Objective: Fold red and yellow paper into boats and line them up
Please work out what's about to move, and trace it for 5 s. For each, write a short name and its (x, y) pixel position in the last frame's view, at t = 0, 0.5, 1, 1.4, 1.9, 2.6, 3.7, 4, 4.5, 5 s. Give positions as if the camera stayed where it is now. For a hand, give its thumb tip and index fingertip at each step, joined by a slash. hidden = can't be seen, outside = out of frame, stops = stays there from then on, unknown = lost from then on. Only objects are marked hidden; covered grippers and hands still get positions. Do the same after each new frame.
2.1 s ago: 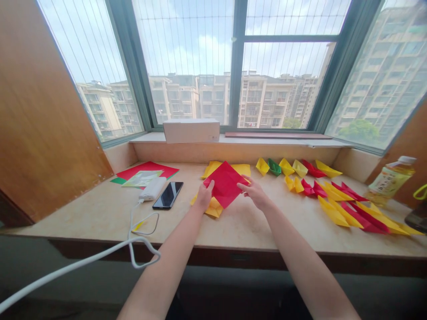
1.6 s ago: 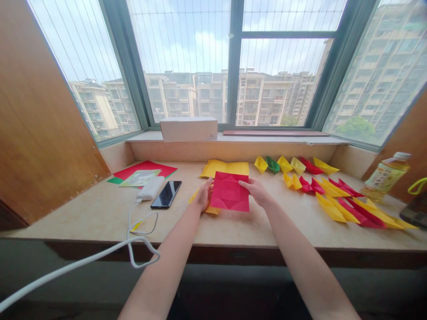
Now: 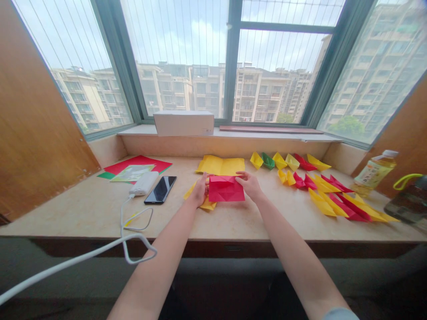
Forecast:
red paper sheet: (226, 188) (224, 187) (224, 188) (227, 181) (228, 179) (226, 181) (226, 172) (222, 166) (223, 171) (225, 171)
left hand: (210, 175)/(215, 175) (215, 178)/(218, 178) (217, 179)/(217, 178) (213, 179)/(212, 172) (218, 185)/(215, 177) (222, 187)/(223, 184) (221, 176)/(223, 178) (216, 170)/(217, 175) (219, 175)/(221, 178) (220, 176)/(221, 180)
right hand: (235, 179)/(235, 174) (236, 175)/(236, 171) (234, 178)/(234, 177) (236, 178)/(235, 175) (237, 178)/(236, 174) (233, 178)/(230, 176) (233, 171)/(233, 169) (235, 167)/(234, 161) (232, 174)/(231, 177) (233, 174)/(232, 177)

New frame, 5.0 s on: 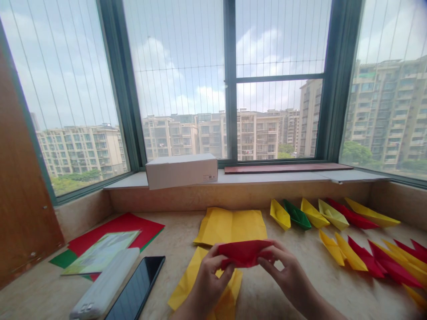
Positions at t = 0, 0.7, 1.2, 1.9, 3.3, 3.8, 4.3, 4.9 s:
red paper sheet: (244, 252) (244, 252) (248, 248) (245, 250) (245, 287) (252, 301) (253, 294) (255, 295)
left hand: (237, 265)/(239, 274) (238, 262)/(239, 275) (238, 260)/(241, 260) (233, 254)/(217, 230) (250, 274)/(246, 260) (251, 275)/(252, 298) (252, 276)/(259, 288) (251, 276)/(258, 290)
right hand: (259, 259)/(258, 263) (263, 256)/(260, 263) (265, 249)/(263, 252) (262, 255)/(262, 253) (254, 274)/(246, 266) (255, 274)/(250, 263) (259, 266)/(254, 262) (259, 265)/(252, 258)

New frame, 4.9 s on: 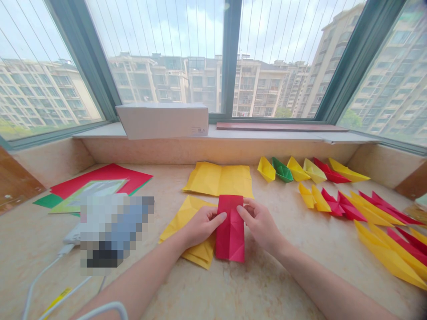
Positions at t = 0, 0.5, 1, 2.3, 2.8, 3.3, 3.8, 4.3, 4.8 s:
red paper sheet: (231, 228) (231, 227) (229, 228) (224, 231) (231, 228) (221, 214) (226, 215) (229, 215) (228, 210)
left hand: (230, 215)/(234, 224) (229, 215)/(234, 223) (227, 211)/(228, 225) (223, 204)/(232, 212) (229, 218)/(233, 211) (222, 203)/(223, 201) (225, 210)/(231, 208) (227, 212)/(229, 210) (229, 215)/(227, 206)
right hand: (238, 207)/(233, 202) (238, 207)/(233, 203) (235, 209)/(231, 206) (240, 222)/(223, 213) (237, 210)/(234, 195) (229, 230)/(217, 222) (234, 215)/(234, 206) (239, 211)/(234, 209) (241, 203)/(233, 200)

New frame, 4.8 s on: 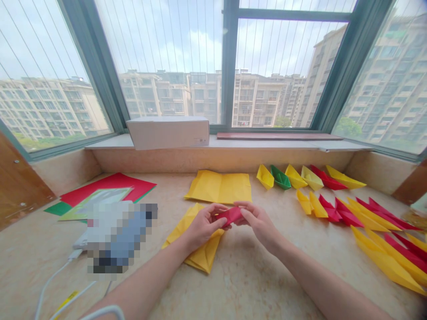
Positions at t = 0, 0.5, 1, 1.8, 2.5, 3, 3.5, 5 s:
red paper sheet: (229, 216) (228, 211) (226, 219) (226, 224) (227, 227) (225, 225) (225, 222) (224, 219)
left hand: (230, 220)/(228, 212) (224, 210)/(226, 219) (229, 219)/(227, 226) (228, 220)/(230, 239) (227, 220)/(228, 242) (223, 216)/(227, 236) (227, 224)/(226, 240) (224, 218)/(220, 197)
right hand: (240, 209)/(233, 206) (236, 210)/(233, 213) (231, 216)/(228, 223) (232, 218)/(230, 233) (231, 217)/(227, 237) (227, 220)/(225, 236) (227, 222)/(228, 235) (234, 211)/(230, 209)

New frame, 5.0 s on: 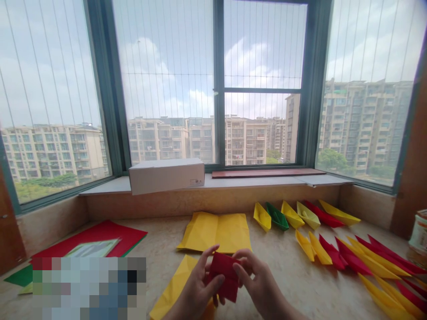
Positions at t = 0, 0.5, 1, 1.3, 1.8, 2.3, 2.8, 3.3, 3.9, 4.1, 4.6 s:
red paper sheet: (223, 276) (226, 276) (234, 276) (235, 268) (235, 278) (221, 253) (217, 258) (217, 258) (217, 258) (219, 259) (222, 262)
left hand: (223, 275)/(218, 246) (219, 268)/(220, 247) (225, 276)/(223, 304) (227, 278)/(228, 273) (229, 284)/(231, 287) (222, 266)/(217, 253) (222, 269)/(218, 244) (220, 272)/(223, 248) (222, 268)/(222, 246) (222, 269)/(224, 247) (227, 275)/(227, 249)
right hand: (233, 264)/(230, 262) (235, 262)/(232, 278) (246, 246)/(244, 265) (249, 242)/(245, 235) (247, 248)/(245, 249) (231, 287)/(226, 265) (233, 282)/(224, 277) (233, 277)/(228, 274) (237, 276)/(229, 269) (240, 266)/(235, 268) (242, 268)/(235, 251)

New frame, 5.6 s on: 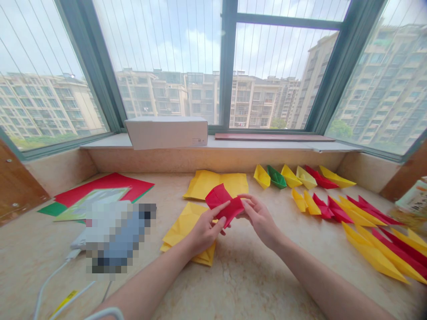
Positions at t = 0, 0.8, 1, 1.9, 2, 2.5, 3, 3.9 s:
red paper sheet: (224, 205) (220, 210) (221, 210) (225, 220) (224, 220) (223, 217) stops
left hand: (229, 218)/(231, 202) (223, 213)/(222, 200) (223, 214)/(225, 207) (226, 217)/(230, 213) (226, 217)/(231, 213) (229, 218)/(229, 206) (227, 215)/(228, 205) (229, 217)/(231, 210)
right hand: (243, 201)/(238, 199) (232, 219)/(229, 206) (236, 224)/(229, 204) (236, 216)/(233, 218) (235, 216)/(233, 217) (234, 216)/(234, 217) (233, 215)/(228, 211) (234, 215)/(232, 221)

